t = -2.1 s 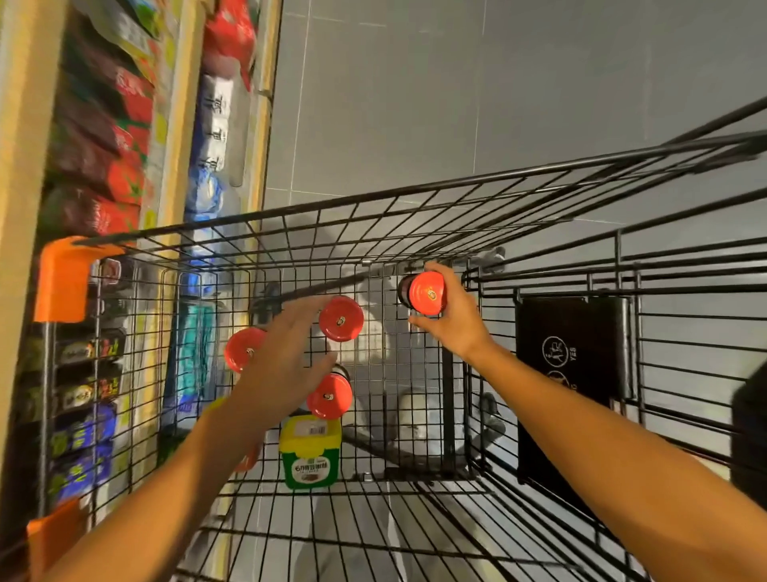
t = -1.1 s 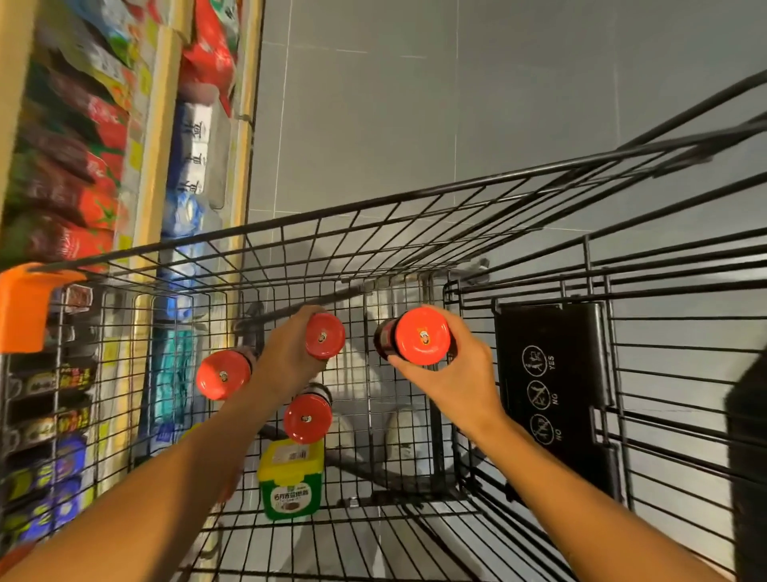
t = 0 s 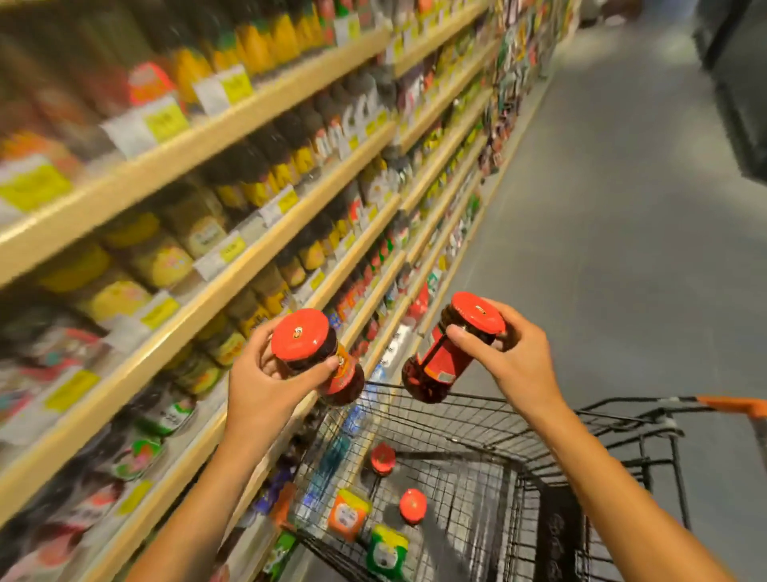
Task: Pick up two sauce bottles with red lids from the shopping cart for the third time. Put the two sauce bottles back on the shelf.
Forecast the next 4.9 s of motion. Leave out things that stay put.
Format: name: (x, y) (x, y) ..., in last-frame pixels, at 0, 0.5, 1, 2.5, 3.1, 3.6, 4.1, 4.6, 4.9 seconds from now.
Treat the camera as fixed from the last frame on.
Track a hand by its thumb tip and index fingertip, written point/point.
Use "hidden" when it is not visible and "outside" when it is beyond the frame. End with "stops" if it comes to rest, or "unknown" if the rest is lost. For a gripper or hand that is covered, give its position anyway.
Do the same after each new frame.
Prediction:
red-lidded sauce jar: (452, 348) (267, 398) outside hidden hidden hidden hidden hidden hidden
red-lidded sauce jar: (318, 356) outside hidden hidden hidden hidden hidden hidden hidden
left hand: (335, 372)/(301, 323) (6, 542)/outside unknown
right hand: (452, 339)/(464, 306) (238, 404)/(256, 335) unknown

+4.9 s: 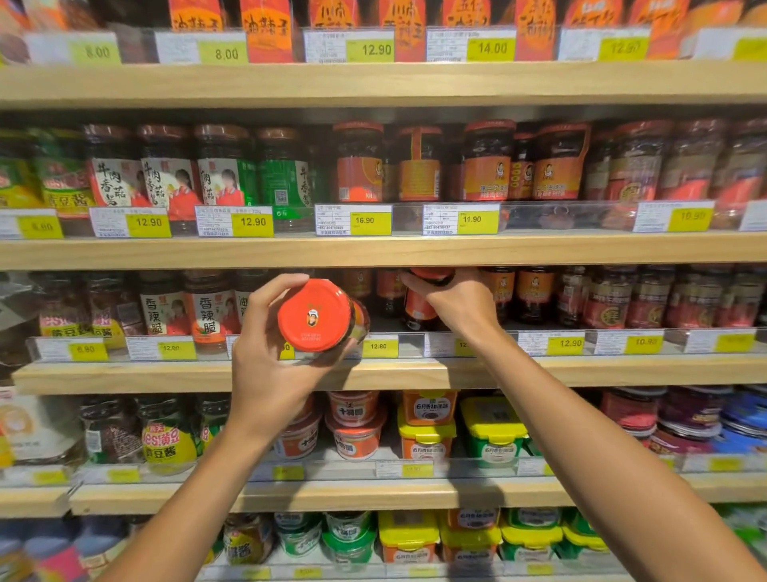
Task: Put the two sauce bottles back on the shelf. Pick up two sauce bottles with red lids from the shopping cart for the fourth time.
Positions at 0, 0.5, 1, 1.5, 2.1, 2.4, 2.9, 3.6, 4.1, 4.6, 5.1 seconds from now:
red-lidded sauce jar: (322, 318) (315, 315) (360, 304) (363, 302) (362, 298) (374, 300) (381, 301) (381, 301) hidden hidden hidden
left hand: (355, 351)/(304, 279) (349, 345)/(299, 275) (387, 329)/(347, 266) (391, 323)/(349, 282) (381, 293)/(348, 312) (395, 282)/(352, 289) (383, 327)/(345, 291) (555, 460)/(553, 400) outside unknown
right hand: (403, 271)/(434, 304) (400, 275)/(435, 280) (418, 307)/(440, 300) (442, 314)/(460, 271) (436, 305)/(456, 308) (441, 304)/(465, 321) (469, 321)/(485, 282) (623, 460)/(632, 398) outside unknown

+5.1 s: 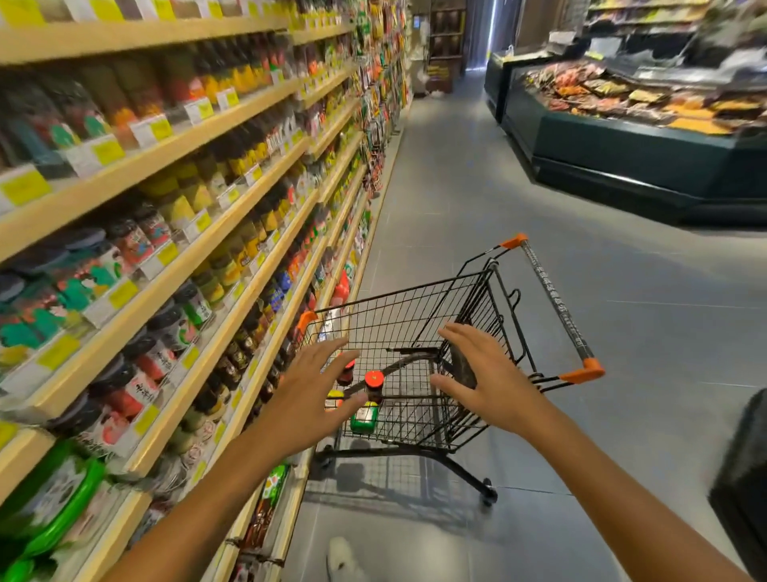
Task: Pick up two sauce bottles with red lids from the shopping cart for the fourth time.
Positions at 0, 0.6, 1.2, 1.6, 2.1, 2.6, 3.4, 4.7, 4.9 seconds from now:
red-lidded sauce jar: (374, 385) (374, 385) (374, 385) (372, 385) (374, 386) (376, 388) (354, 272) (80, 367) outside
red-lidded sauce jar: (346, 371) (346, 371) (346, 371) (346, 371) (346, 371) (348, 369) (302, 275) outside outside
left hand: (365, 394)/(360, 350) (323, 329)/(324, 314) (338, 358)/(335, 353) (341, 370)/(338, 356) (345, 376)/(333, 356) (353, 376)/(346, 360) (320, 282)/(303, 271) outside outside
right hand: (434, 376)/(440, 325) (362, 327)/(374, 307) (366, 364)/(375, 349) (368, 394)/(374, 376) (369, 397)/(375, 375) (374, 399)/(374, 382) (347, 277)/(356, 264) (102, 382)/(62, 324) (28, 455)/outside

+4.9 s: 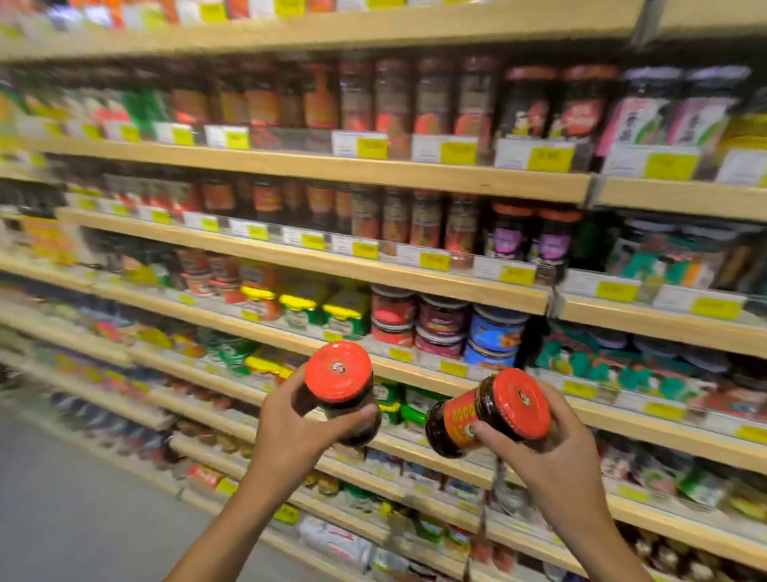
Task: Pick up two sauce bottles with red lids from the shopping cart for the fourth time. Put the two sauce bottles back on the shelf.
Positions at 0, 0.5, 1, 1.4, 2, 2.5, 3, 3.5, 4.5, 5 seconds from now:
red-lidded sauce jar: (488, 414) (300, 378) (208, 298) (247, 234) (284, 201) (306, 201) (315, 208) stops
red-lidded sauce jar: (344, 390) (158, 371) (73, 285) (153, 230) (187, 195) (179, 188) (181, 203) (208, 203) (253, 196) (272, 199)
left hand: (370, 418)/(348, 372) (197, 400)/(182, 350) (99, 314)/(110, 275) (183, 259)/(173, 217) (212, 221)/(199, 192) (196, 208)/(193, 175) (200, 225)/(197, 190) (228, 220)/(221, 187) (271, 209)/(246, 192) (280, 205)/(258, 213)
right hand: (480, 438)/(507, 380) (277, 407)/(322, 336) (180, 317)/(230, 270) (225, 246)/(266, 212) (264, 210)/(299, 186) (284, 206)/(314, 200) (298, 194)/(331, 201) (281, 216)/(315, 189) (284, 243)/(312, 201) (293, 251)/(321, 211)

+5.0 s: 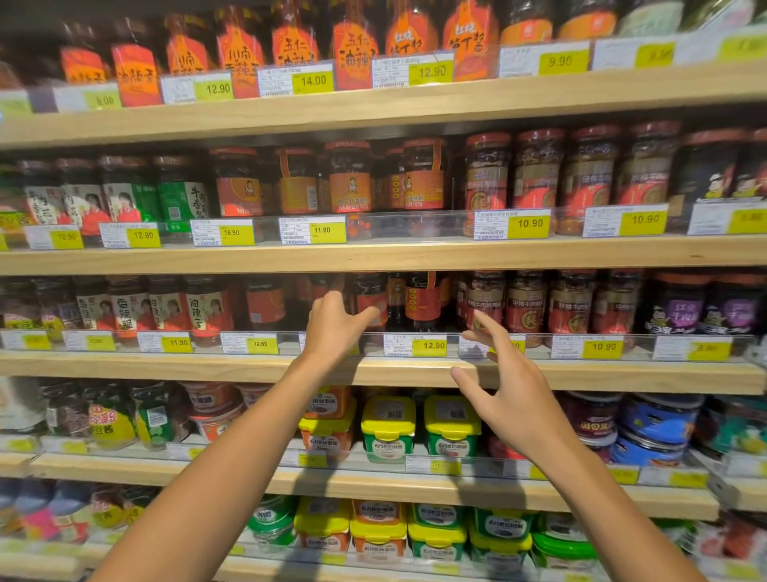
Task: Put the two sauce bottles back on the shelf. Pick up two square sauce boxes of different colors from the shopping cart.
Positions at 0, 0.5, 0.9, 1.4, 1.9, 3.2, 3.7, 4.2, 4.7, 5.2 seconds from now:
left hand: (379, 306)/(347, 321) (366, 379)/(362, 327) (427, 425)/(436, 373) outside/(682, 523) outside outside outside outside outside outside
right hand: (453, 371)/(477, 310) (447, 370)/(451, 323) (496, 421)/(508, 368) outside unknown

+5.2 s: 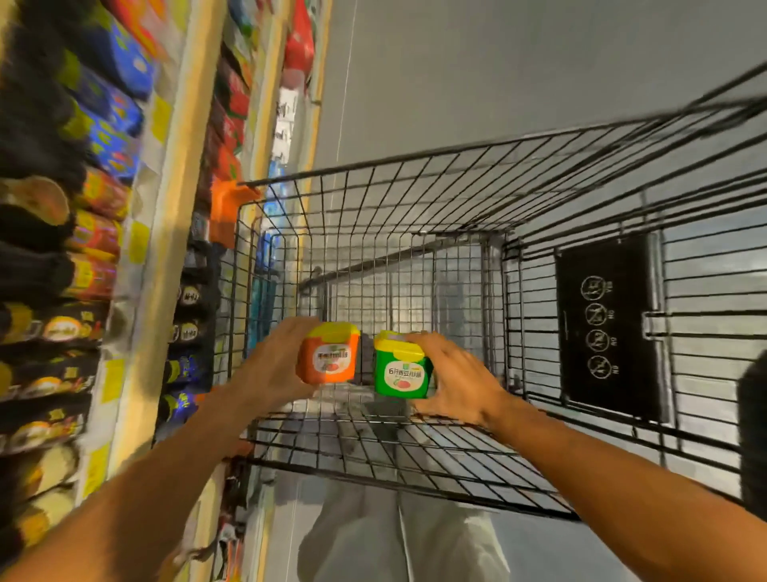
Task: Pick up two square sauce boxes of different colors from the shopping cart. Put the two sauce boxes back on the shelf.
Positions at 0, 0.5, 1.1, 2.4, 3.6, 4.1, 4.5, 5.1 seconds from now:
green sauce box with yellow lid: (403, 366) (636, 382) hidden hidden hidden hidden hidden hidden
orange sauce box with yellow lid: (330, 354) (298, 324) hidden hidden hidden hidden hidden hidden
left hand: (320, 387)/(319, 318) (302, 462)/(230, 223) unknown
right hand: (410, 402)/(405, 335) (630, 504)/(707, 262) unknown

